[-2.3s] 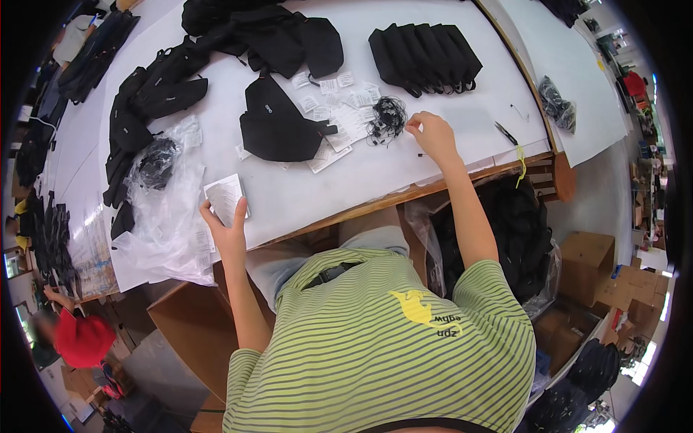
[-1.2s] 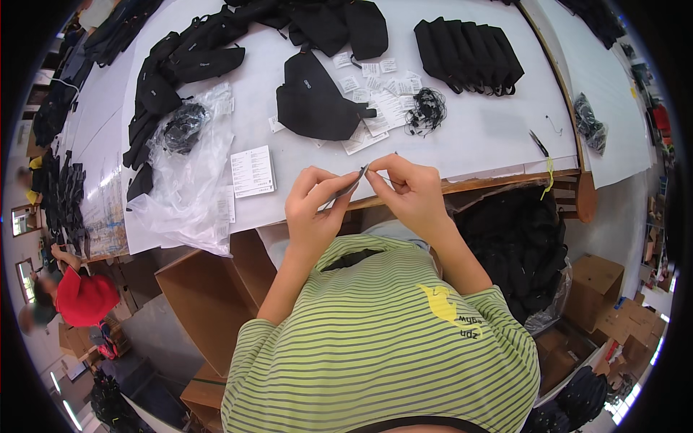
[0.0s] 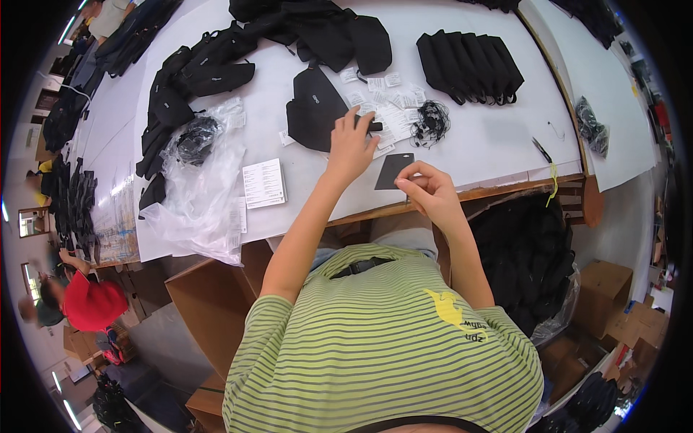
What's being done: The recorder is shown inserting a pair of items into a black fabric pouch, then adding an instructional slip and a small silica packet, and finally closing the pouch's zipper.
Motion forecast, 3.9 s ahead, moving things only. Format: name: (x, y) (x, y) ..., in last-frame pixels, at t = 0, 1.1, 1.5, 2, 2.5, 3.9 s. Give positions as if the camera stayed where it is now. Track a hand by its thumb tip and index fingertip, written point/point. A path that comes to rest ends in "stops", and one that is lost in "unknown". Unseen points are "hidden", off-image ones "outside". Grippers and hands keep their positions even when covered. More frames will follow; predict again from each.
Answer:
black zippered fabric pouch: (312, 129) (321, 162) (316, 166) (317, 175) (317, 175) (343, 185)
pair of black and white hang tags: (394, 171) (375, 198) (354, 209) (351, 203) (357, 194) (386, 147)
thin black tag string: (408, 173) (358, 169) (354, 175) (347, 187) (343, 197) (399, 171)
left hand: (373, 135)/(372, 120) (338, 192)/(334, 188) (332, 197)/(329, 192) (298, 199)/(300, 197) (342, 208)/(339, 203) (332, 195)/(327, 185)
right hand: (400, 182)/(401, 183) (358, 173)/(362, 171) (347, 194)/(346, 187) (375, 178)/(377, 168) (355, 190)/(358, 190) (422, 160)/(420, 165)

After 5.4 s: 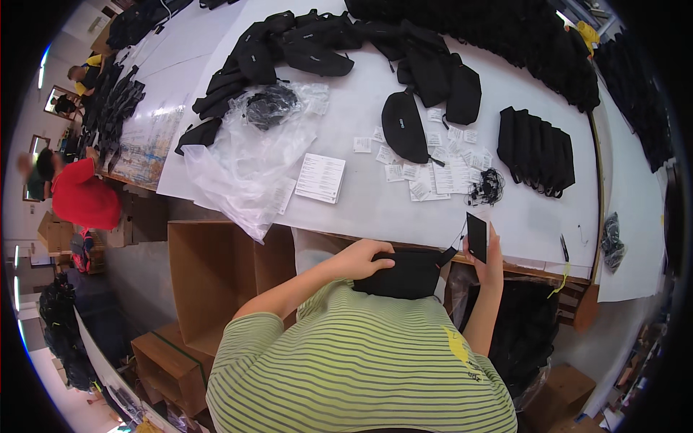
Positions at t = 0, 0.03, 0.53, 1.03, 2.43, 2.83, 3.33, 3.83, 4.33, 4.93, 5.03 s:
black zippered fabric pouch: (401, 275) (402, 274) (411, 274) (419, 280) (413, 248) (422, 207) (402, 197) (419, 210) (425, 231) (385, 190) (382, 190)
pair of black and white hang tags: (476, 236) (476, 234) (498, 211) (470, 232) hidden hidden hidden hidden hidden hidden hidden
thin black tag string: (459, 235) (459, 234) (477, 236) hidden hidden hidden hidden hidden hidden hidden hidden
left hand: (394, 265)/(391, 257) (393, 264)/(391, 256) (397, 271)/(395, 261) (402, 282)/(396, 271) (395, 174)/(391, 165) (410, 201)/(402, 170) (404, 206)/(404, 188) (420, 208)/(416, 189) (430, 233)/(428, 214) (368, 182)/(378, 176) (359, 179)/(373, 175)
right hand: (484, 230)/(477, 224) (480, 232)/(476, 223) (506, 203)/(497, 204) (470, 226)/(458, 229) (427, 270)/(435, 262) (433, 237)/(440, 230) (424, 227)/(431, 221) (454, 212)/(443, 207) (472, 194)/(466, 179) (434, 243)/(439, 240) (433, 245)/(441, 244)

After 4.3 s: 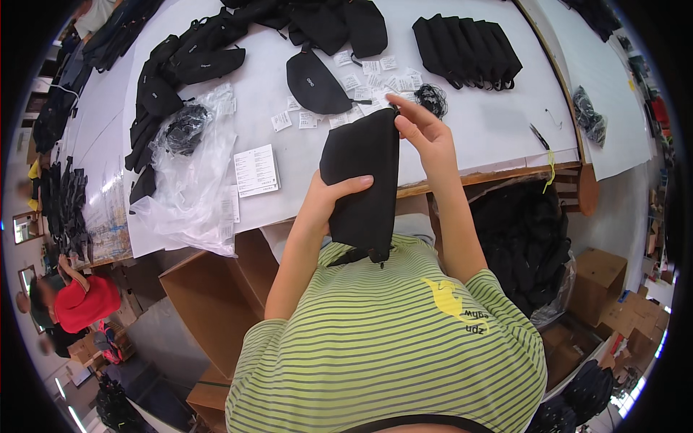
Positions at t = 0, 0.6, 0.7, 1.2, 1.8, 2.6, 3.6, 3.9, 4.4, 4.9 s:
black zippered fabric pouch: (363, 179) (301, 156) (297, 158) (290, 164) (297, 159) (353, 186) (298, 146) (320, 150) (338, 152) (376, 153)
left hand: (369, 178)/(365, 158) (286, 156)/(298, 144) (277, 157)/(292, 146) (264, 166)/(281, 148) (271, 160)/(287, 142) (358, 187)/(353, 161) (275, 141)/(288, 128) (296, 158)/(310, 141) (309, 168)/(299, 148) (298, 157)/(302, 153)
right hand: (398, 118)/(387, 105) (378, 186)/(383, 181) (378, 189)/(385, 184) (376, 199)/(381, 175) (381, 186)/(383, 168) (381, 121)/(387, 110) (356, 188)/(357, 155) (353, 177)/(352, 153) (381, 153)/(382, 135) (415, 139)/(416, 132)

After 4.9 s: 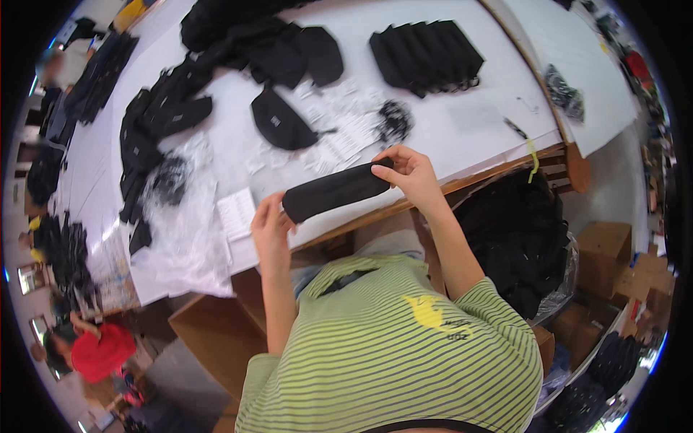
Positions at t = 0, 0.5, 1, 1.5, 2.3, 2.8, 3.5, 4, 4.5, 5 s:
black zippered fabric pouch: (337, 191) (485, 34) (473, 49) stops
pair of black and white hang tags: hidden (237, 215) (237, 216) (263, 216) (279, 226) (289, 224) (310, 222) (309, 228) (322, 253) (347, 207)
thin black tag string: hidden hidden hidden hidden (378, 118) (394, 170) (340, 209) (335, 211) (328, 229) (347, 194)
left hand: (271, 201)/(275, 196) (248, 224)/(216, 221) (236, 231)/(225, 230) (281, 220)/(256, 220) (289, 228)/(282, 219) (296, 222)/(294, 216) (317, 221)/(308, 212) (314, 226)/(310, 215) (315, 233)/(321, 233) (293, 117)/(283, 111)
right hand: (378, 165)/(379, 157) (504, 51)/(500, 50) (463, 79)/(471, 76) (377, 140)/(378, 132) (383, 117)/(389, 113) (405, 169)/(408, 161) (335, 213)/(338, 206) (329, 212)/(330, 206) (333, 234)/(334, 226) (354, 203)/(356, 203)

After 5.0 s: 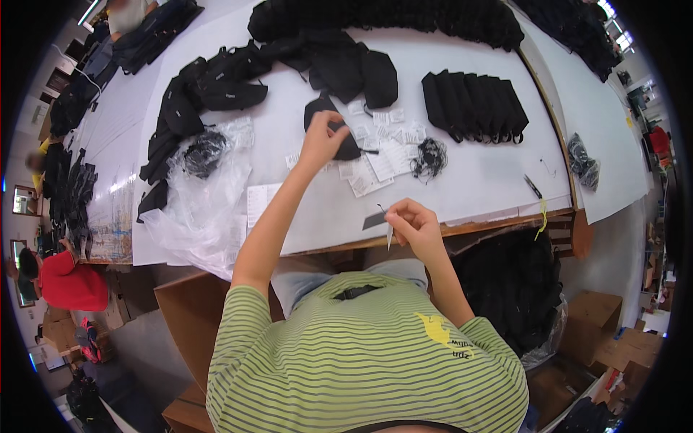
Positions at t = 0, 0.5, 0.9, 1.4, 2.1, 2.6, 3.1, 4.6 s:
black zippered fabric pouch: (330, 130) (337, 132) (385, 158) (389, 172) (370, 183) (361, 180) stops
pair of black and white hang tags: (378, 221) (413, 227) (406, 209) (458, 253) hidden hidden hidden hidden
left hand: (344, 129)/(336, 121) (338, 92)/(332, 89) (386, 186)/(383, 175) (405, 218)/(417, 208) (365, 222)/(366, 214) (355, 213)/(355, 208) (354, 216)/(354, 208) (363, 216)/(364, 213)
right hand: (387, 219)/(388, 219) (428, 227)/(427, 229) (417, 209)/(418, 212) (455, 233)/(455, 236) (377, 222)/(379, 218) (366, 215)/(368, 212) (364, 220)/(365, 214) (372, 208)/(377, 212)

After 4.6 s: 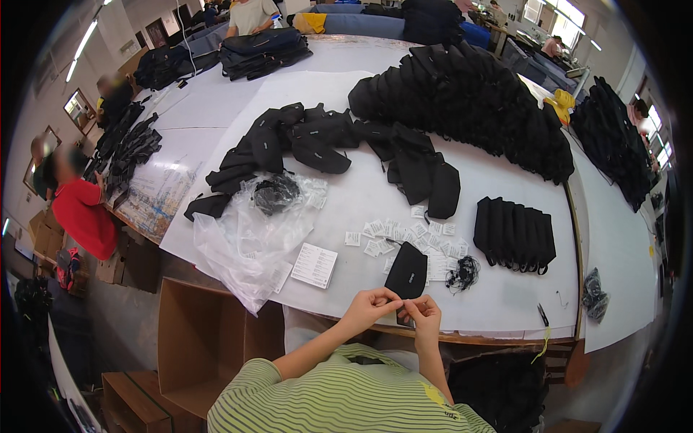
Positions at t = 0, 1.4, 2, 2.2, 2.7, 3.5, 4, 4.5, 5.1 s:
black zippered fabric pouch: (407, 272) (407, 272) (409, 279) (413, 279) (400, 286) (390, 300) stops
left hand: (399, 304)/(400, 303) (398, 303)/(398, 300) (409, 329)/(407, 327) (414, 351)/(412, 346) (395, 312)/(409, 302) (385, 309)/(387, 301) (382, 306)/(384, 298) (385, 302)/(387, 294) (381, 309)/(384, 301)
right hand: (407, 301)/(410, 305) (406, 301)/(406, 303) (406, 299)/(411, 294) (396, 302)/(408, 287) (418, 303)/(418, 297) (408, 303)/(406, 299) unknown

